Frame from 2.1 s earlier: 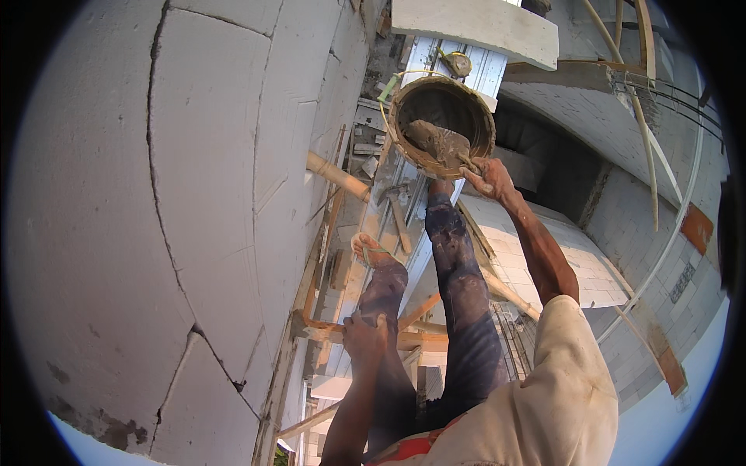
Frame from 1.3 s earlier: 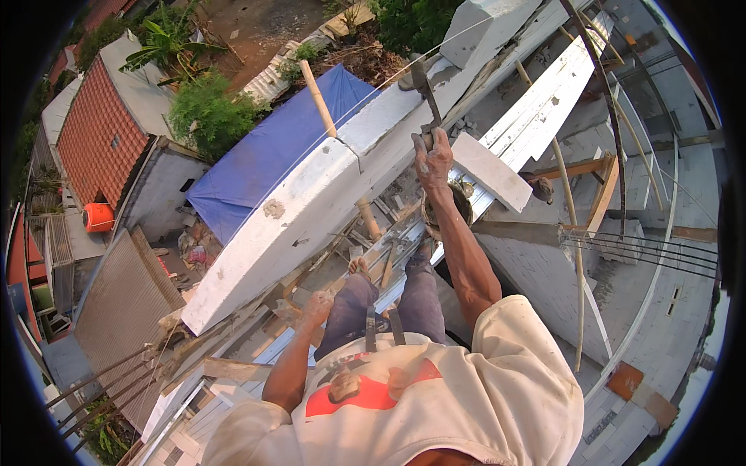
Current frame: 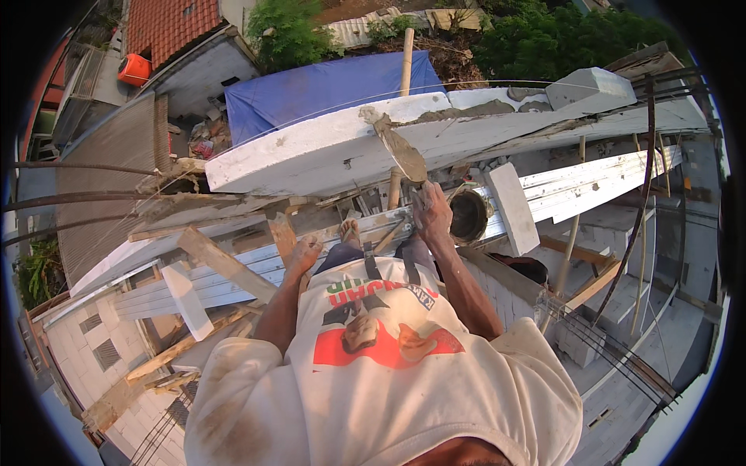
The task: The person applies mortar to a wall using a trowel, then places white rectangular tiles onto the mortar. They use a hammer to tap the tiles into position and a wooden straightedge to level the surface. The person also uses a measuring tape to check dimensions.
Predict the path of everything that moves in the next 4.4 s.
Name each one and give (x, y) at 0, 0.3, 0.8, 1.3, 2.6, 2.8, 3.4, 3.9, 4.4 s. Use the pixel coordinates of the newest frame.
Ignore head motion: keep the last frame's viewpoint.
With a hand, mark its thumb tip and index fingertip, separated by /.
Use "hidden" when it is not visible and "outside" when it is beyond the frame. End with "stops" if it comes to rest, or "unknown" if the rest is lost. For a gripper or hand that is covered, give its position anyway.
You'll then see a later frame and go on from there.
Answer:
steel trowel with wooden handle: (408, 161) (440, 133) (478, 110) (413, 117) (405, 118) (302, 175) (438, 232) (467, 217) (447, 231)
left hand: (320, 244)/(317, 241) (311, 246)/(307, 249) (304, 254)/(302, 256) (312, 249)/(309, 251) (314, 249)/(310, 249) (317, 241)/(313, 246) (328, 242)/(319, 254) (351, 269)/(319, 244) (351, 271)/(322, 248)
right hand: (415, 195)/(424, 181) (424, 177)/(433, 175) (483, 148)/(488, 138) (412, 132)/(409, 144) (398, 141)/(394, 161) (312, 201)/(323, 212) (431, 251)/(431, 255) (458, 230)/(458, 230) (444, 245)/(447, 243)

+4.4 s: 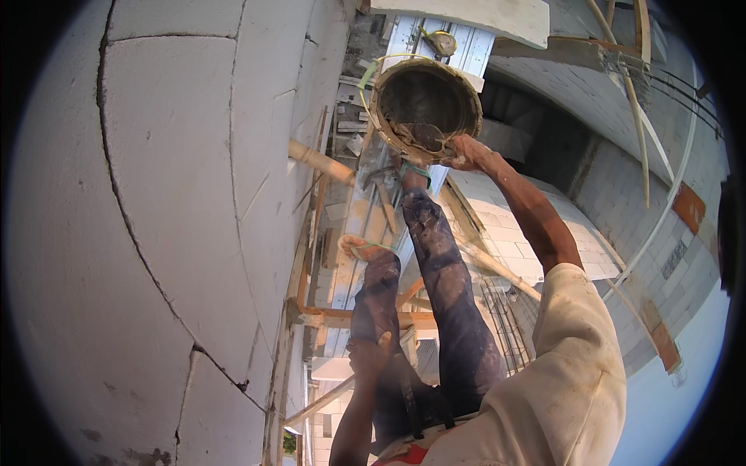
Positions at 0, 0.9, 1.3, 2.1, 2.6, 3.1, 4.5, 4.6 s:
steel trowel with wooden handle: (429, 140) (231, 401) (187, 375) (231, 373) (242, 353) (200, 375) (442, 159) (441, 148)
left hand: (390, 335)/(350, 343) (340, 344)/(338, 331) (351, 343)/(349, 338) (337, 348)/(336, 344) (337, 352)/(337, 347) (332, 347)/(331, 340) (382, 344)/(356, 335) (384, 340)/(354, 334)
right hand: (446, 164)/(448, 153) outside/(286, 460) (255, 461)/(208, 461) (308, 434)/(266, 443) (318, 420)/(278, 431) (273, 463)/outside (455, 191)/(461, 187) (453, 180)/(459, 176)

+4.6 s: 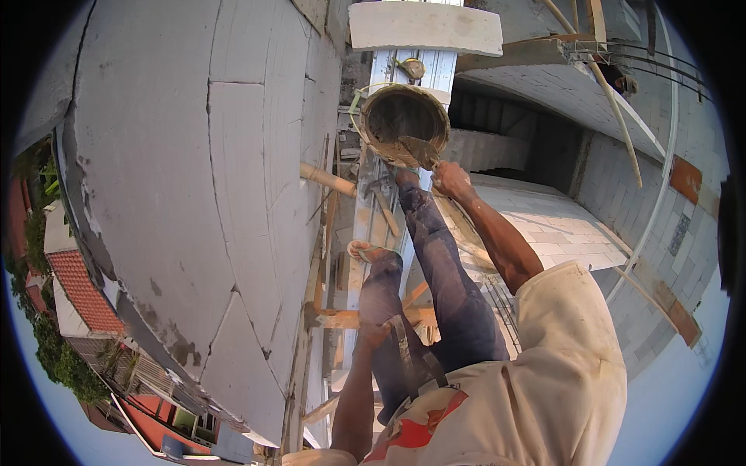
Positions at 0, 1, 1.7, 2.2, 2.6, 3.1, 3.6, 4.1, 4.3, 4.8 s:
steel trowel with wooden handle: (423, 153) (414, 148) (165, 63) hidden (107, 41) (437, 156) (418, 142) stops
left hand: (391, 322)/(365, 322) (388, 306)/(359, 314) (352, 312)/(345, 305) (379, 312)/(383, 312) (370, 319)/(375, 318) (371, 311)/(369, 308) (331, 100)/(327, 105) (344, 29)/(340, 41) (346, 28)/(345, 40) (338, 35)/(330, 54)
right hand: (435, 175)/(440, 173) (439, 170)/(439, 159) (154, 107)/(238, 65) unknown

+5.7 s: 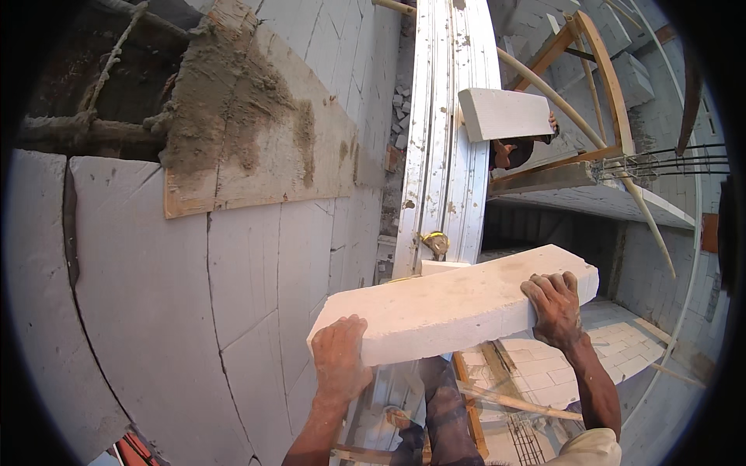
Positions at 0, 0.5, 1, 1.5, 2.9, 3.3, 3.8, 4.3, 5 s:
large white rectangular block: (455, 305) outside hidden hidden outside outside outside stops
claw hammer with wooden handle: (403, 375) (403, 375) (403, 375) (403, 375) (403, 375) (403, 375) (403, 375) (403, 375) (407, 358)
left hand: (363, 353)/(365, 324) outside unknown
right hand: (536, 309)/(526, 287) (482, 452)/(442, 449) unknown

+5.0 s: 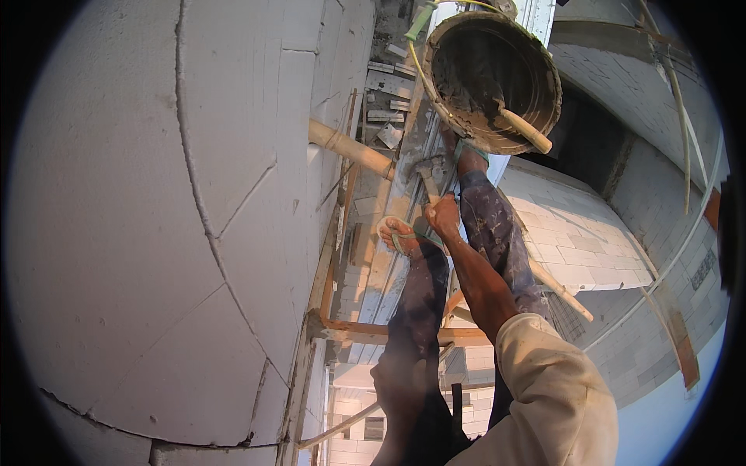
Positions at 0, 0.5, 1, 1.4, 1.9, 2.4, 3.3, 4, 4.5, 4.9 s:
large white rectangular block: (210, 457) (210, 457) (210, 457) (53, 386) hidden hidden hidden hidden hidden hidden
claw hammer with wooden handle: (431, 189) (519, 308) hidden hidden hidden hidden outside hidden hidden hidden
left hand: (427, 364)/(386, 352) (433, 424)/(402, 393) unknown
right hand: (427, 206)/(445, 199) (514, 344)/(526, 304) unknown

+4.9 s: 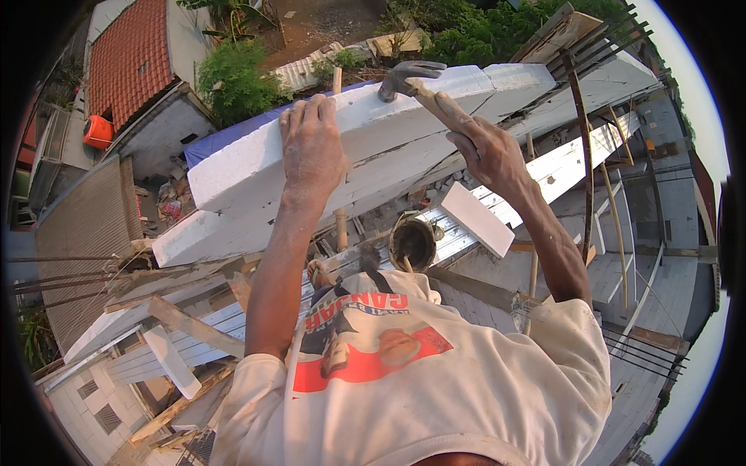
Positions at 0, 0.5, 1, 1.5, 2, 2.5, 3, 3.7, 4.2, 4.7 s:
large white rectangular block: (344, 130) (360, 121) stops
claw hammer with wooden handle: (434, 103) (435, 98) (426, 242) (370, 347) (299, 332) (336, 350) (375, 345) hidden hidden (372, 293)
left hand: (324, 140)/(326, 102) (319, 142)/(322, 99) (330, 158)/(343, 113) (321, 275)/(328, 260) (297, 244)/(297, 234) (340, 266)/(342, 252) (288, 267)/(285, 262) (295, 273)/(295, 266) (304, 268)/(300, 262) (301, 302)/(293, 280)
right hand: (453, 135)/(449, 93) (452, 140)/(454, 101) (411, 263)/(415, 264) (364, 350)/(359, 352) (283, 334)/(281, 337) (322, 351)/(321, 354) (365, 356)/(364, 357) (377, 351)/(382, 352) (376, 356)/(374, 360) (364, 306)/(363, 313)

